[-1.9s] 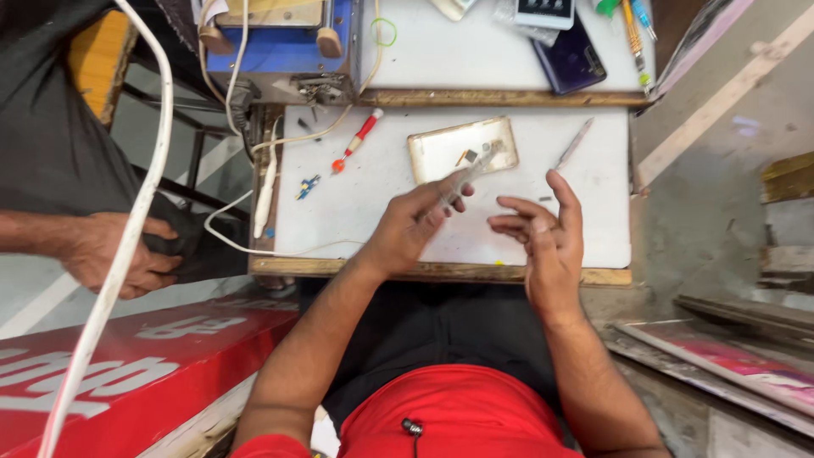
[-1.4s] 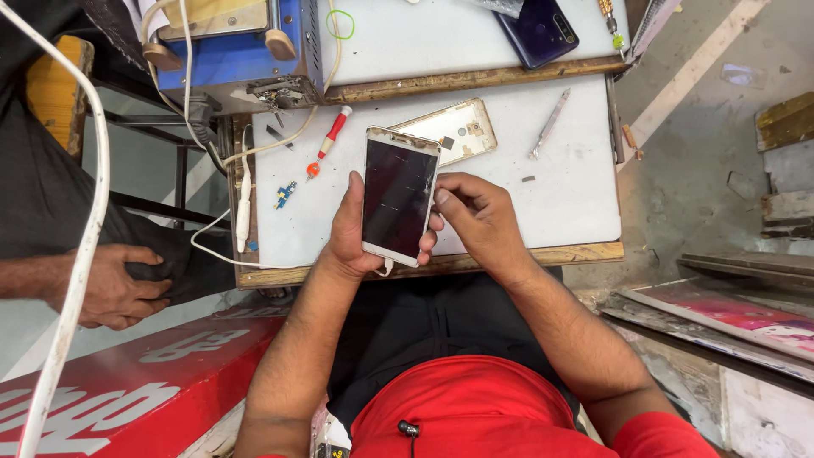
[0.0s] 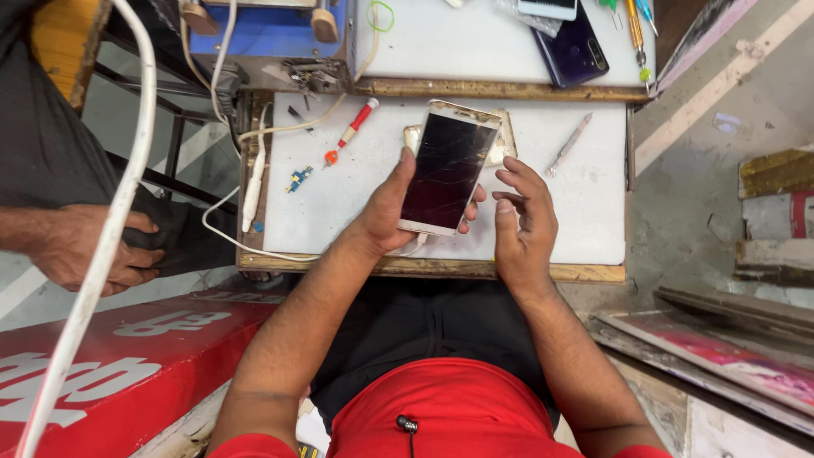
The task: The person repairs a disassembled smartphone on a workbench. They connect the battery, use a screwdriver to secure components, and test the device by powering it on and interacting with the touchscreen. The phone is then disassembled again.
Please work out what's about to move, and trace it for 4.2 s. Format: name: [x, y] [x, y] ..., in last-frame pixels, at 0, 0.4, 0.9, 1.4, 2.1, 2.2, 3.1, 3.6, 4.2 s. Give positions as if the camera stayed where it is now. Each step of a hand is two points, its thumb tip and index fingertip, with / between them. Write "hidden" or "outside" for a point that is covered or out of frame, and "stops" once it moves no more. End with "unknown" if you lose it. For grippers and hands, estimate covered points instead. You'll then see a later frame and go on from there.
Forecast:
white smartphone with cracked screen: [448, 168] [449, 170] [444, 180] [462, 175] [459, 173] [464, 178] [454, 171] [450, 165] [451, 175]
white charging cable: [254, 251] [261, 243] [266, 239] [261, 236] [256, 235] [257, 236] [255, 234] [254, 238] [250, 243]
left hand: [400, 147]/[474, 157] [401, 149]/[474, 163] [394, 145]/[472, 179] [418, 156]/[486, 172] [420, 155]/[481, 171] [422, 160]/[483, 173] [414, 156]/[477, 166] [404, 150]/[471, 160] [408, 153]/[471, 169]
right hand: [504, 198]/[504, 172] [489, 208]/[492, 185] [480, 196]/[466, 191] [510, 143]/[552, 90] [469, 167]/[579, 95] [529, 121]/[628, 65] [487, 166]/[488, 120] [469, 201]/[522, 157] [487, 214]/[472, 186]

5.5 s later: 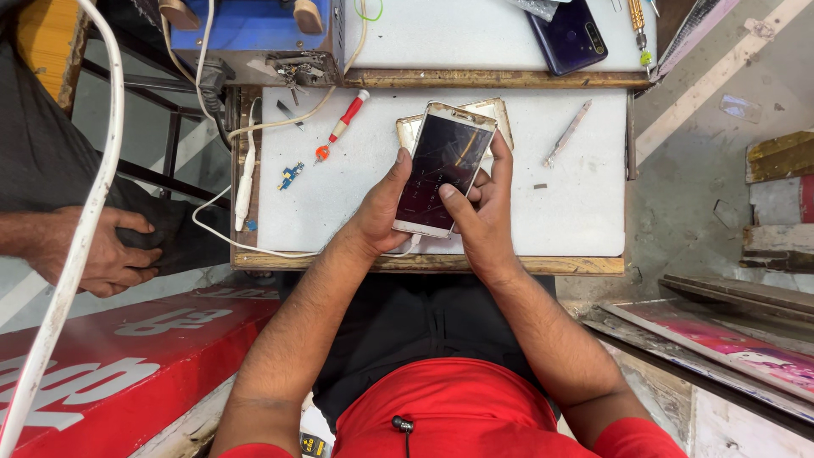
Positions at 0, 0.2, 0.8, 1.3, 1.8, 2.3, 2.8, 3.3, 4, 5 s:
left hand: [400, 150]/[459, 162] [400, 149]/[457, 161] [404, 152]/[457, 161] [398, 148]/[461, 157] [398, 148]/[460, 155] [400, 151]/[460, 154] [401, 154]/[461, 155] [402, 155]/[466, 158] [409, 169]/[476, 176] [407, 159]/[474, 171]
right hand: [448, 188]/[494, 132] [440, 188]/[486, 131] [437, 181]/[468, 135] [438, 203]/[486, 130] [435, 210]/[493, 127] [435, 210]/[493, 130] [438, 211]/[495, 133] [450, 215]/[502, 134] [509, 148]/[563, 98] [505, 153]/[507, 129]

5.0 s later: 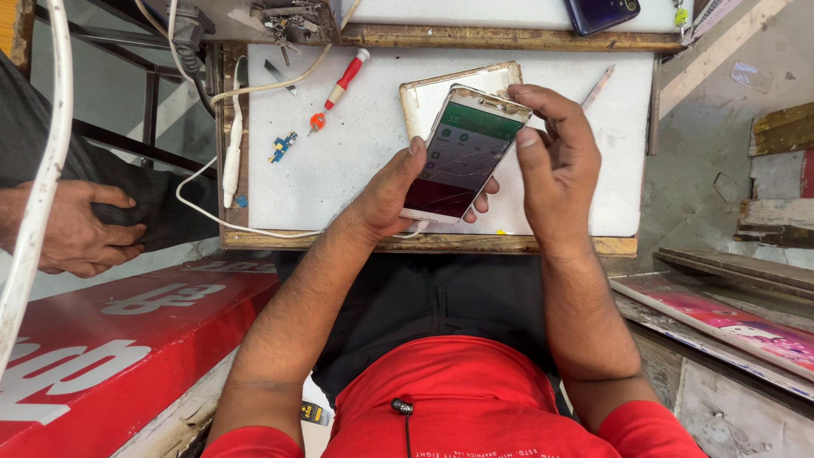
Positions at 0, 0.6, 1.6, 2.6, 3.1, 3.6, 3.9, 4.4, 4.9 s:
white smartphone with cracked screen: [463, 154] [463, 150] [463, 149] [462, 149] [456, 148] [452, 141] [458, 144] stops
left hand: [413, 137]/[484, 150] [413, 136]/[483, 149] [413, 134]/[482, 147] [413, 137]/[482, 148] [405, 137]/[474, 138] [397, 130]/[469, 131] [403, 130]/[473, 134] [403, 125]/[473, 134] [403, 132]/[464, 137]
right hand: [522, 132]/[525, 104] [516, 152]/[528, 96] [499, 151]/[518, 88] [519, 147]/[545, 92] [472, 190]/[529, 130] [460, 219]/[463, 187] [460, 201]/[462, 169] stops

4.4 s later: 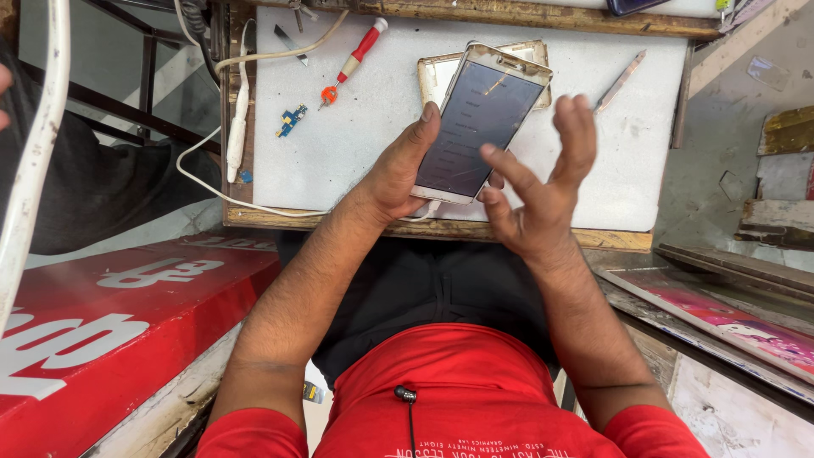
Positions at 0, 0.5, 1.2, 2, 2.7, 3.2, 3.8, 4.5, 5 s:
white charging cable: [240, 204] [241, 205] [239, 203] [240, 203] [243, 203] [247, 206] [215, 134] [212, 186] [246, 200]
left hand: [423, 104]/[492, 118] [422, 112]/[482, 121] [426, 112]/[490, 127] [414, 105]/[489, 108] [425, 115]/[467, 83] [413, 175]/[443, 130] [420, 118]/[482, 133] [365, 207]/[417, 228] [429, 110]/[493, 123]
right hand: [484, 178]/[486, 149] [480, 182]/[481, 152] [498, 134]/[584, 78] [474, 178]/[542, 93] [480, 166]/[555, 93] [480, 174]/[551, 93] [460, 204]/[528, 116] [465, 201]/[530, 116] [491, 150]/[577, 82]

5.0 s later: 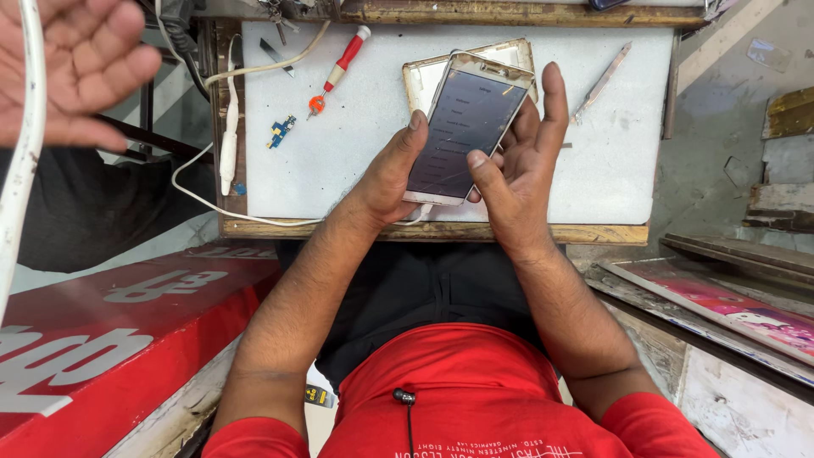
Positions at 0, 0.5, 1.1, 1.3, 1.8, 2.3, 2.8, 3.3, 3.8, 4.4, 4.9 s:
white smartphone with cracked screen: [467, 129] [468, 131] [467, 138] [467, 137] [450, 119] [454, 123] [457, 126] [457, 127] [454, 117] [461, 123] [459, 123]
left hand: [412, 115]/[479, 125] [413, 117]/[479, 129] [416, 124]/[480, 136] [417, 124]/[481, 136] [390, 102]/[474, 115] [394, 108]/[474, 116] [400, 111]/[477, 122] [400, 113]/[478, 122] [394, 106]/[476, 115] [404, 112]/[474, 119] [405, 114]/[478, 124]
right hand: [477, 153]/[559, 80] [474, 149]/[547, 77] [486, 138]/[540, 81] [492, 139]/[541, 79] [446, 199]/[508, 100] [480, 153]/[526, 74] [495, 127]/[523, 74] [500, 129]/[525, 76] [448, 196]/[503, 105] [470, 147]/[537, 65] [509, 127]/[563, 58]

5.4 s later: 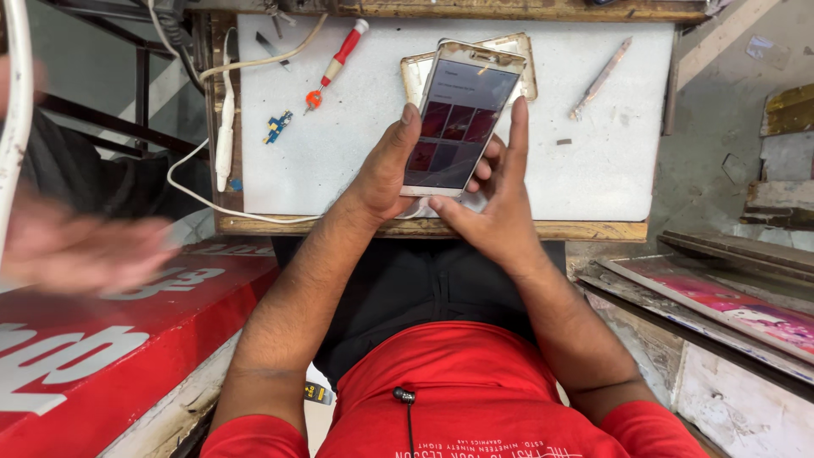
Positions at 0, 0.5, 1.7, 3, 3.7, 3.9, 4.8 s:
white smartphone with cracked screen: [460, 120] [458, 123] [470, 168] [461, 170] [461, 170] [461, 170] [462, 162]
red and white screwdriver: [337, 62] [337, 62] [337, 62] [337, 62] [337, 62] [337, 62] [305, 117]
white charging cable: [232, 212] [230, 212] [216, 222] [195, 228] stops
left hand: [406, 111]/[481, 119] [404, 113]/[477, 120] [408, 178]/[398, 148] [289, 105]/[286, 80] [309, 96]/[303, 92] [346, 130]/[342, 123] [324, 125]/[259, 79]
right hand: [441, 197]/[527, 104] [443, 193]/[523, 112] [529, 179]/[526, 164] [522, 177]/[513, 166] [527, 175]/[517, 161] [528, 177]/[516, 163] [437, 219]/[424, 194]

